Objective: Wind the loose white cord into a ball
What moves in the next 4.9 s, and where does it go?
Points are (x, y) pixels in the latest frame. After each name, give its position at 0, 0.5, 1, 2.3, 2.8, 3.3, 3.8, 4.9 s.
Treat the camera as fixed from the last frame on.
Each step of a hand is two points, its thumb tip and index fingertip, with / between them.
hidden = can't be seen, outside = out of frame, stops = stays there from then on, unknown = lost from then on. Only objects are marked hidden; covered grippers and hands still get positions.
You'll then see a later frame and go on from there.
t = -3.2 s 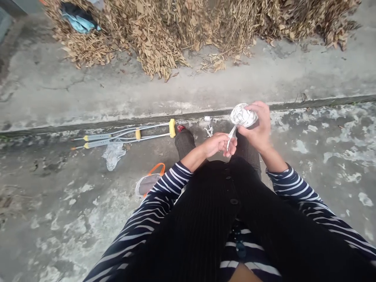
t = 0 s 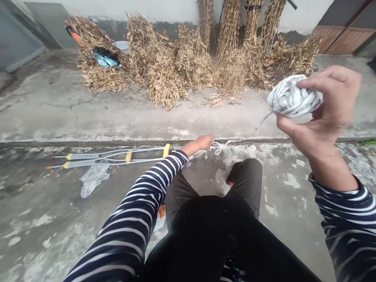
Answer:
ball of white cord: (294, 97) (256, 113) (237, 143) (230, 128) (235, 129) (225, 135) (227, 136) (219, 172)
left hand: (212, 142)/(212, 142) (248, 133)/(247, 135) (224, 163)/(224, 167) (235, 140)/(232, 144) (222, 147)/(223, 148) unknown
right hand: (281, 115)/(299, 83) (250, 126)/(255, 104) (233, 152)/(240, 137) (226, 141)/(231, 117) (230, 141)/(235, 119) (221, 147)/(228, 119) (224, 143)/(225, 130) (224, 176)/(217, 163)

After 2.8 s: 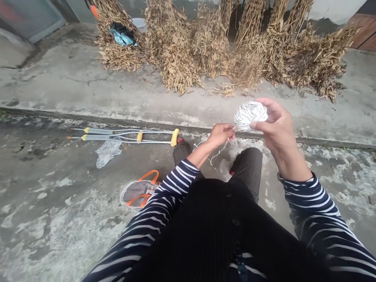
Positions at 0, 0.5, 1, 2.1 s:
ball of white cord: (250, 115) (245, 115) (240, 122) (228, 157)
right hand: (247, 124)/(254, 103) (239, 125)/(249, 100) (237, 129)/(239, 117) (233, 161)/(226, 148)

